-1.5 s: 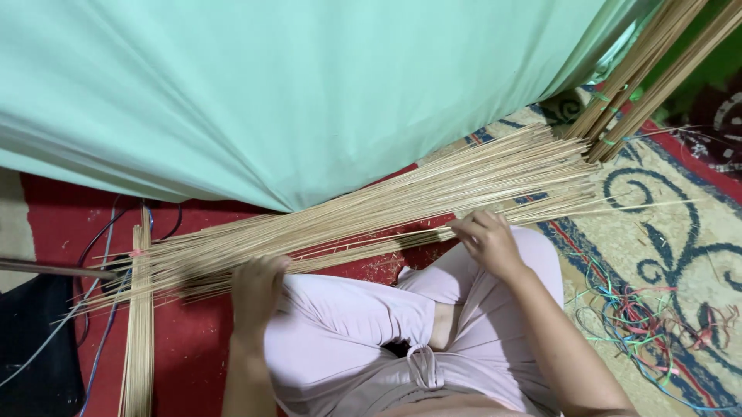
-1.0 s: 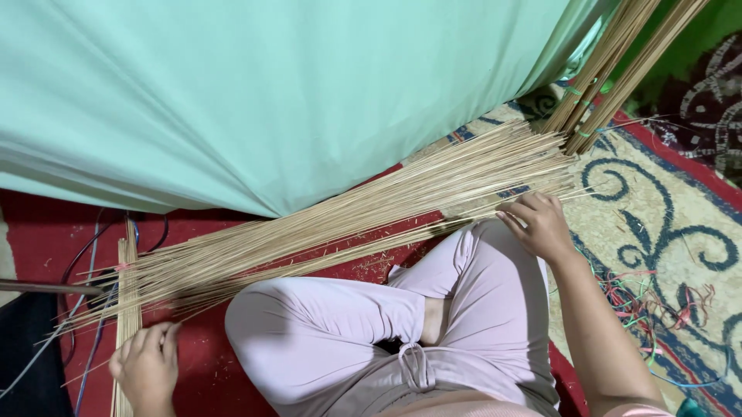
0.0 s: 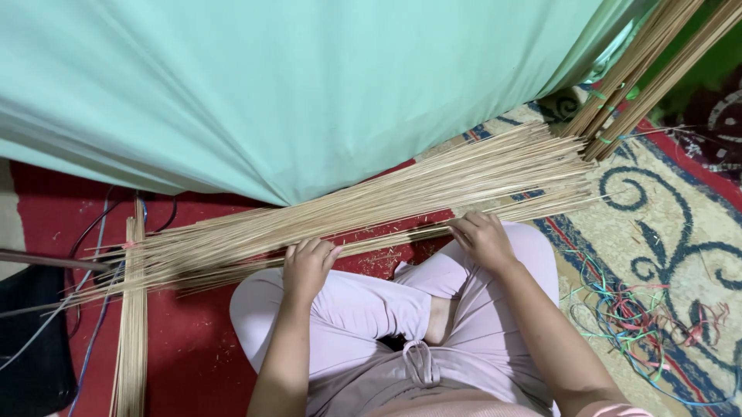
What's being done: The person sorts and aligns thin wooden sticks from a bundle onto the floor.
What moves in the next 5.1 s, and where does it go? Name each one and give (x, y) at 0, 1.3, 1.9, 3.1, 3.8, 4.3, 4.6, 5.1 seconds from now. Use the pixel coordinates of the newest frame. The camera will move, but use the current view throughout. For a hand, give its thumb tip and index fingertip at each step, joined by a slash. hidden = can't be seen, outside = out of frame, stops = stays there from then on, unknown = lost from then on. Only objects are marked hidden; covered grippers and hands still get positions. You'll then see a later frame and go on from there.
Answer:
thin wooden stick: (276, 259) (283, 256) (275, 259) (310, 256) (346, 248) (349, 244) (358, 242) (392, 246)
left hand: (341, 250)/(332, 250) (337, 250)/(334, 245) (336, 252)/(335, 246) (362, 250)/(362, 247) (361, 249)/(361, 246) (352, 245)/(352, 241) (358, 247)/(357, 245) (360, 249)/(362, 246)
right hand: (450, 230)/(450, 225) (447, 232)/(449, 221) (450, 232)/(450, 226) (437, 240)/(427, 232) (445, 237)/(437, 232) (458, 232)/(457, 225) (450, 230)/(446, 224) (452, 245)/(444, 226)

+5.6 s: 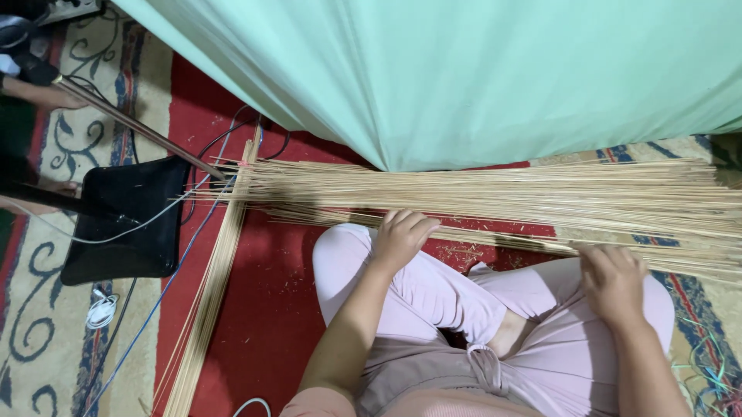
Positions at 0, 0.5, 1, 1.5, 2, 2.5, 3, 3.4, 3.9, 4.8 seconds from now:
thin wooden stick: (487, 234) (430, 210) (450, 215) (453, 228) hidden hidden hidden hidden hidden hidden
thin wooden stick: hidden hidden hidden hidden hidden hidden (440, 211) (448, 201) (435, 208) (401, 207)
left hand: (437, 225)/(435, 226) (360, 203)/(358, 209) (458, 218)/(462, 216) (414, 224)/(410, 225) (422, 240)/(425, 222) (434, 223)/(428, 216) (422, 213)/(423, 210) (449, 206)/(446, 203) (433, 213)/(421, 211) (437, 214)/(433, 213)
right hand: (585, 264)/(576, 249) (694, 271)/(679, 261) (530, 236)/(522, 224) (552, 238)/(550, 237) (558, 258)/(556, 238) (551, 237)/(560, 239) (555, 234)/(556, 222) (550, 217)/(551, 215) (544, 218)/(538, 211) (584, 229)/(584, 222)

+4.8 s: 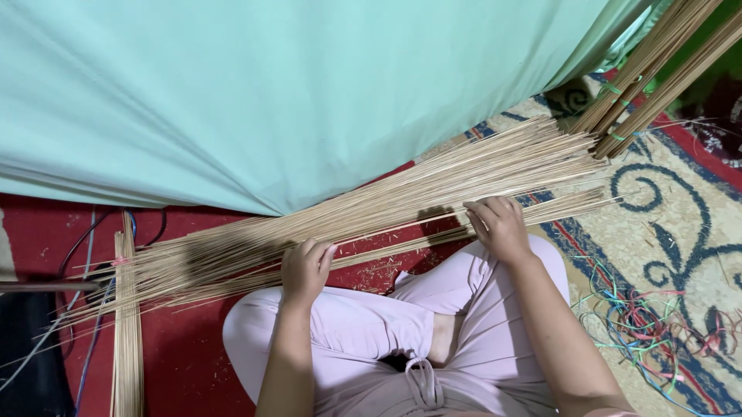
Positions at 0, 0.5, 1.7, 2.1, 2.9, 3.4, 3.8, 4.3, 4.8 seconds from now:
thin wooden stick: (296, 255) (294, 255) (285, 259) (285, 253) (286, 253) (288, 252) (290, 251) (301, 246) (320, 246)
right hand: (468, 214)/(466, 208) (460, 217)/(458, 213) (448, 222)/(450, 217) (457, 216)/(457, 210) (453, 219)/(451, 213) (462, 213)/(452, 207) (455, 218)/(449, 214) (469, 212)/(468, 208) (449, 222)/(443, 215)

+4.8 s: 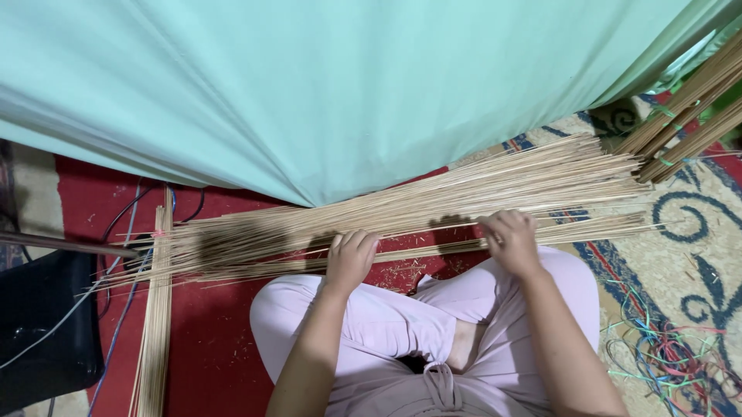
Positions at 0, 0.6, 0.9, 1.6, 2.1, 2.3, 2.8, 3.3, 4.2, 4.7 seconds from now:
thin wooden stick: (354, 240) (350, 233) (374, 241) (391, 232) (384, 235) (453, 230) (397, 244) (392, 245) hidden hidden
left hand: (377, 242)/(377, 240) (371, 236)/(370, 234) (383, 246)/(383, 245) (306, 242)/(308, 244) (300, 245)/(297, 247) (312, 244)/(308, 253) (346, 251)/(339, 258) (367, 252)/(365, 253) (374, 244)/(369, 247) (370, 232)/(365, 227)
right hand: (484, 230)/(478, 223) (513, 217)/(507, 214) (471, 244)/(463, 237) (499, 236)/(489, 223) (507, 237)/(500, 227) (499, 234)/(494, 226) (473, 243)/(467, 234) (489, 233)/(487, 231) (490, 230)/(489, 229) (489, 218)/(490, 209)

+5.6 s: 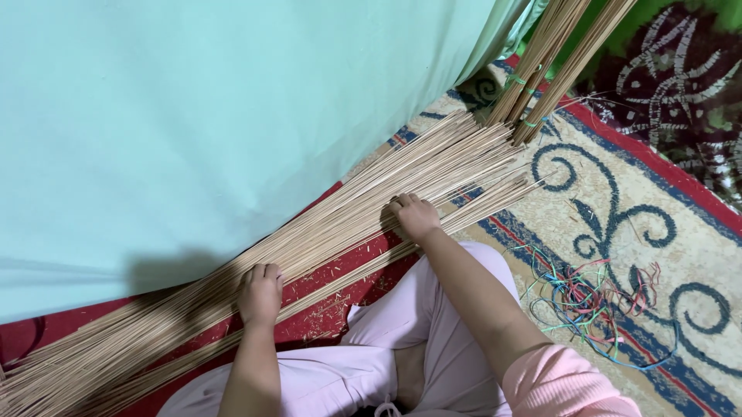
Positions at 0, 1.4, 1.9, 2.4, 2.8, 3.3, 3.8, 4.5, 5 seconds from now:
thin wooden stick: (313, 243) (247, 343) (199, 387) (186, 375) (193, 370) stops
left hand: (284, 280)/(275, 276) (293, 323)/(279, 334) (290, 329)/(287, 327) (281, 320)/(281, 316) (280, 322)/(280, 316) (283, 324)/(284, 321) (282, 321)/(282, 321) stops
right hand: (400, 215)/(394, 211) (372, 275)/(364, 270) (390, 271)/(383, 268) (396, 255)/(391, 244) (398, 256)/(395, 252) (397, 258)/(395, 253) stops

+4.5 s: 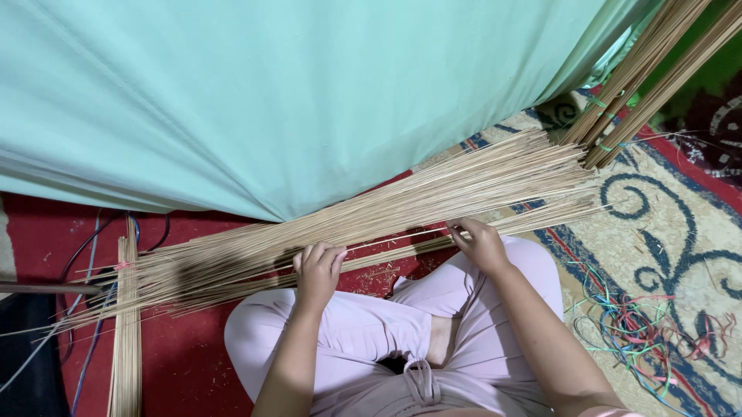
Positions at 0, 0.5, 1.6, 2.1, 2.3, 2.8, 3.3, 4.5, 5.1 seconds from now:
thin wooden stick: (272, 269) (272, 269) (337, 251) (353, 248) (354, 252) (409, 232) (434, 225) (420, 240) (360, 258)
right hand: (450, 231)/(448, 226) (448, 229)/(445, 225) (476, 219)/(473, 214) (449, 230)/(440, 224) (477, 228)/(471, 221) (463, 234)/(455, 226) (458, 228)/(453, 222) (445, 241)/(439, 237) (445, 242)/(439, 236)

